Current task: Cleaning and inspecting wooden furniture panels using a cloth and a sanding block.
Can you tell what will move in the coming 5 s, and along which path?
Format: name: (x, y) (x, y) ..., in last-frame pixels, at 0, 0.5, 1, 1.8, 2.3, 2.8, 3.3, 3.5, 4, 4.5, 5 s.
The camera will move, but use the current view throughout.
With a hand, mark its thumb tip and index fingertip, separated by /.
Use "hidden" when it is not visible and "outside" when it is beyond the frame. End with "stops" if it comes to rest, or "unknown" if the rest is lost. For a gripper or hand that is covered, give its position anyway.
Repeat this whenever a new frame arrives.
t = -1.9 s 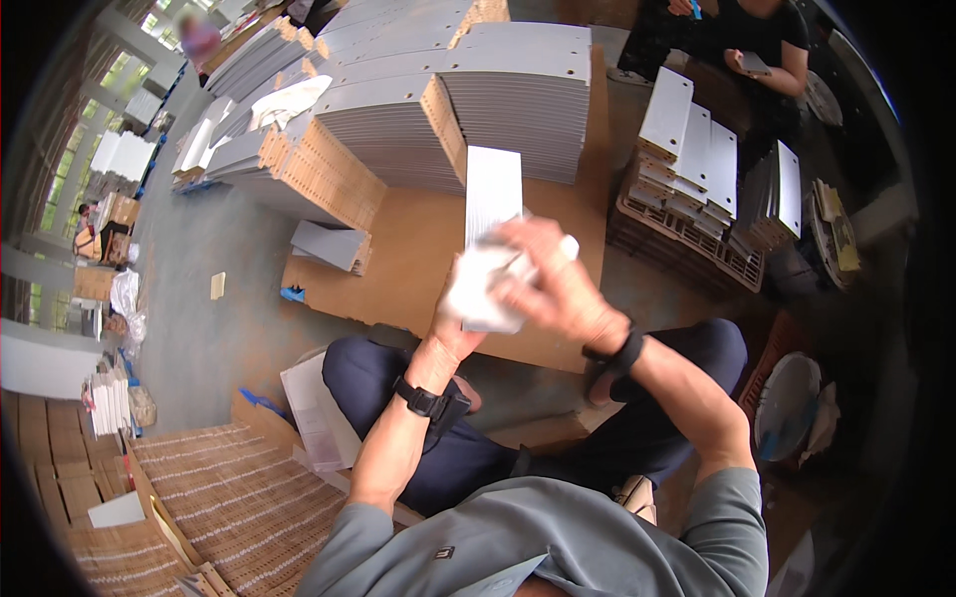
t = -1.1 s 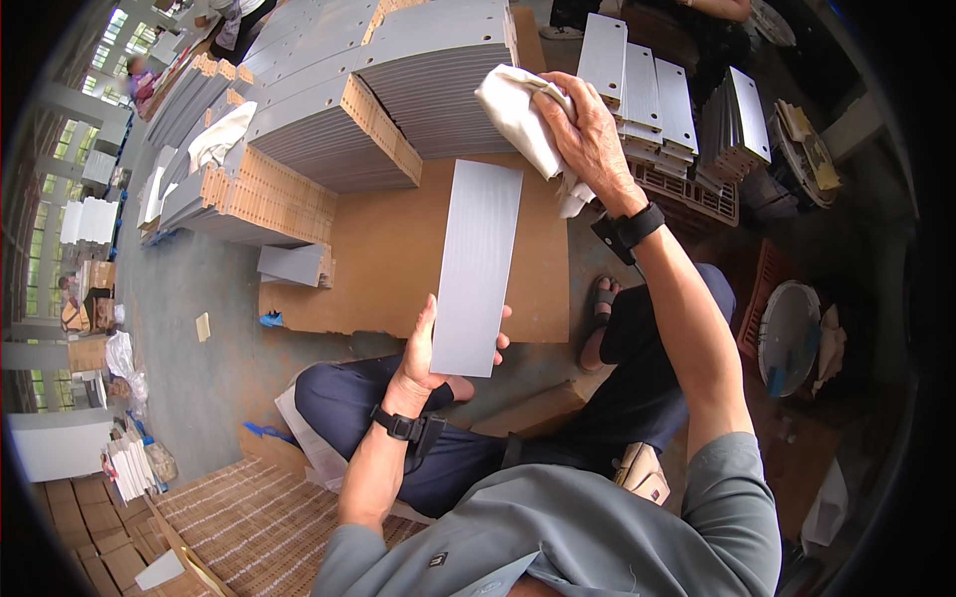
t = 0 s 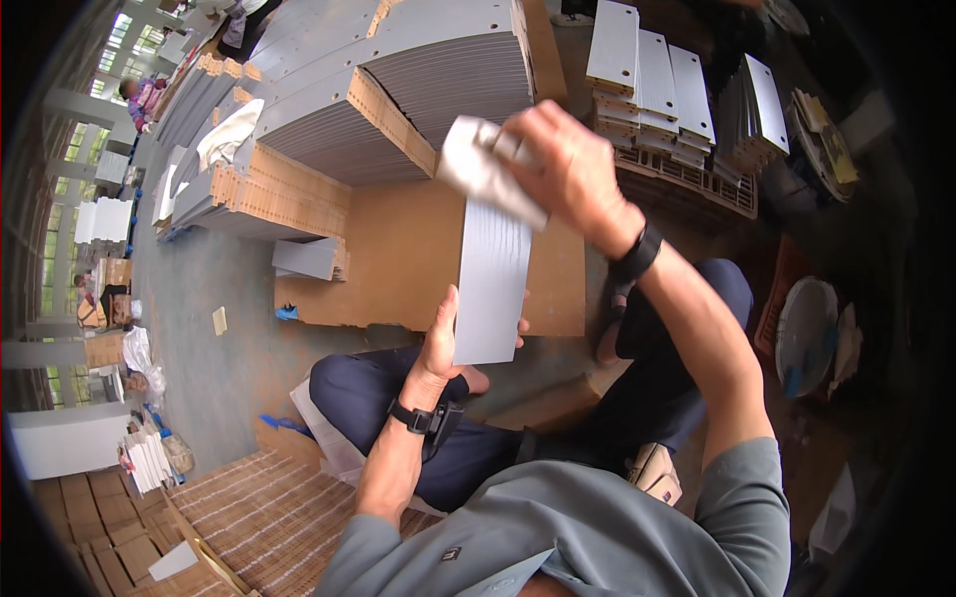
light gray rectangular wooden panel: (494, 254) (492, 250) (490, 252) (497, 253) (459, 239) (439, 229) (414, 216) (424, 217) (435, 218) (414, 232) (490, 249)
off-white wiping cloth: (487, 172) (492, 189) (495, 197) (548, 114) (478, 312) (516, 212) (547, 324) (509, 271) (523, 183) (484, 273) (539, 118)
left hand: (445, 284)/(508, 280) (445, 277)/(508, 273) (446, 280)/(502, 274) (445, 281)/(509, 278) (414, 271)/(465, 255) (404, 260)/(459, 237) (400, 256)/(414, 235) (417, 257)/(430, 234) (425, 262)/(436, 240) (434, 288)/(439, 251) (480, 287)/(535, 273)
right hand: (501, 160)/(518, 143) (491, 189)/(510, 152) (485, 210)/(498, 168) (543, 115)/(564, 92) (469, 328)/(466, 308) (510, 225)/(514, 195) (540, 333)/(524, 310) (507, 286)/(509, 256) (522, 189)/(530, 163) (484, 288)/(480, 258) (538, 106)/(554, 107)

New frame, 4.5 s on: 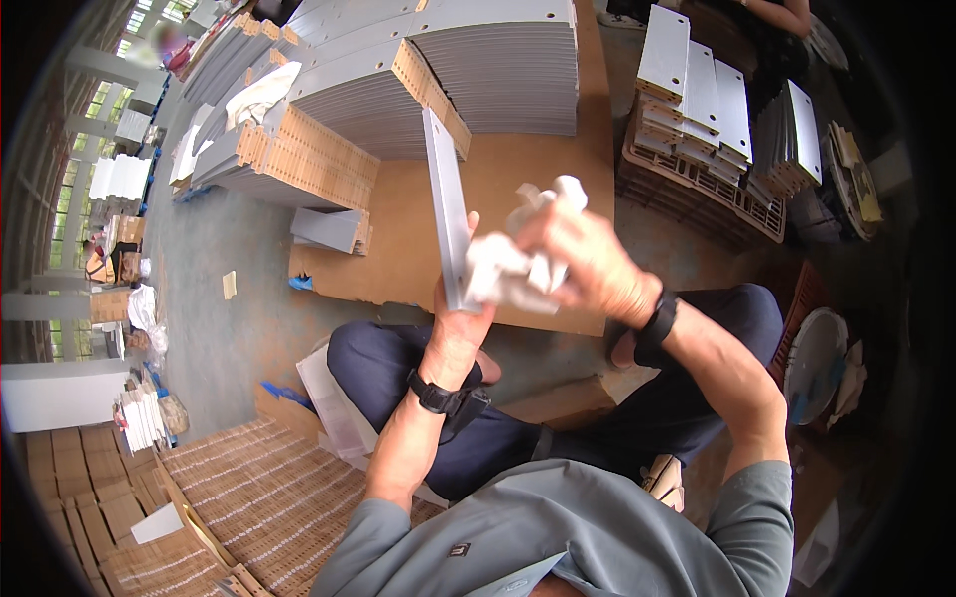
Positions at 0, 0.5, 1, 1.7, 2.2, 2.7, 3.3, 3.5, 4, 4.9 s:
light gray rectangular wooden panel: (451, 210) (529, 237) (537, 266) (458, 230) (481, 225) (480, 233) (437, 242) (450, 239) (596, 268) (580, 235)
off-white wiping cloth: (515, 261) (583, 112) (588, 176) (568, 331) (514, 283) (508, 281) (544, 237) (556, 227) stops
blue sanding block: hidden hidden hidden hidden hidden hidden hidden (833, 407) (814, 400) (836, 325)
left hand: (466, 270)/(475, 232) (515, 274)/(570, 266) (487, 261)/(556, 266) (410, 238)/(478, 215) (437, 231)/(494, 215) (437, 236)/(497, 221) (397, 242)/(464, 219) (433, 241)/(468, 223) (578, 270)/(611, 243) (551, 218)/(598, 191)
right hand: (522, 276)/(524, 244) (591, 99)/(604, 102) (567, 162)/(562, 147) (572, 340)/(557, 322) (510, 299)/(496, 284) (510, 320)/(487, 316) (538, 257)/(526, 219) (615, 214)/(614, 174) (809, 399)/(818, 403) (822, 327)/(822, 302)

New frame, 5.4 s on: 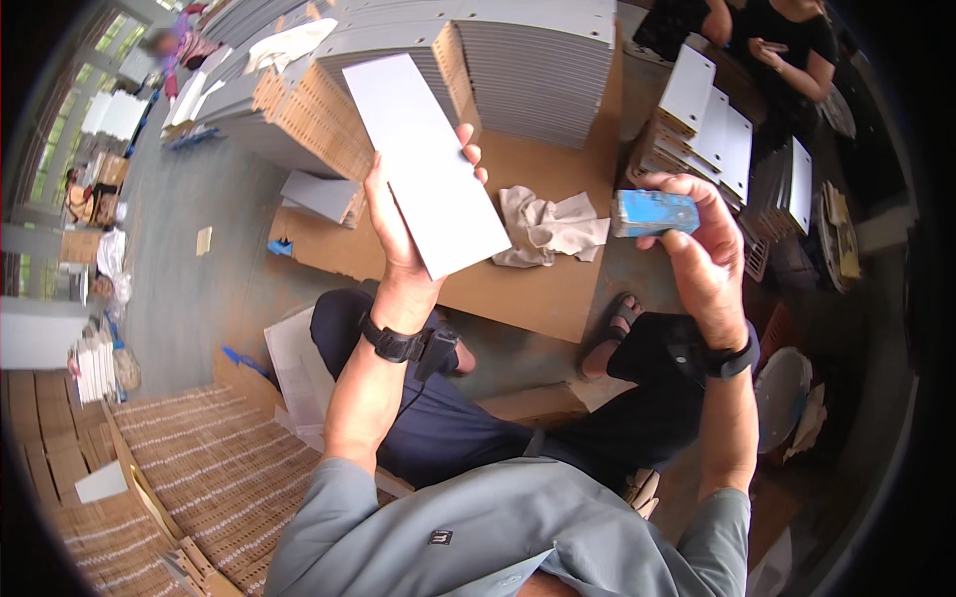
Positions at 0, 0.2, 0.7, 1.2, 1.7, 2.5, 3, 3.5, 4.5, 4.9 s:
light gray rectangular wooden panel: (426, 167) (405, 157) (377, 156) (364, 163) (354, 165) (359, 166) (362, 166) (365, 167) (402, 181) (402, 161)
blue sanding block: (656, 213) (583, 226) (524, 266) (546, 232) (543, 242) (527, 254) (523, 252) (526, 251) (559, 215) (532, 254)
left hand: (380, 151)/(448, 121) (350, 152)/(427, 113) (327, 177)/(383, 125) (334, 185)/(371, 135) (321, 195)/(358, 127) unknown
right hand: (673, 241)/(666, 188) (603, 252)/(607, 199) (518, 310)/(534, 266) (540, 277)/(553, 240) (538, 278)/(553, 237) (514, 288)/(536, 255) (515, 289)/(535, 252) (514, 288)/(535, 250) (556, 259)/(563, 211) (527, 286)/(528, 254)

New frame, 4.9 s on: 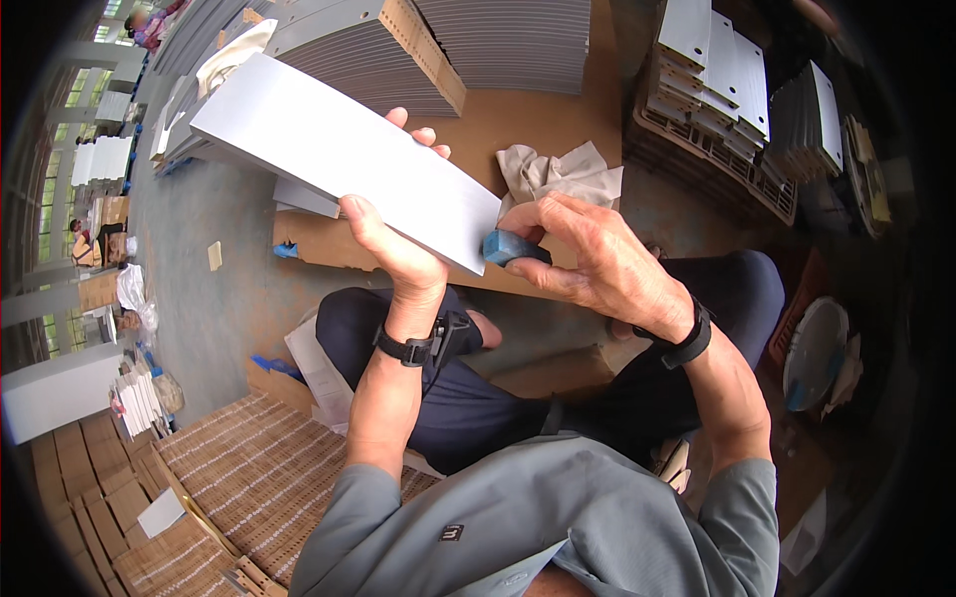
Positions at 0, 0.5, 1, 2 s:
light gray rectangular wooden panel: (350, 161) (363, 170) (402, 167) (482, 202)
blue sanding block: (514, 249) (537, 324) (881, 281) hidden
left hand: (325, 197)/(366, 117) (318, 187)/(369, 123) (366, 168)/(434, 128) (413, 200)/(512, 173)
right hand: (524, 274)/(519, 237) (551, 344)/(522, 311) (876, 308)/(889, 289) (824, 346)/(829, 343)

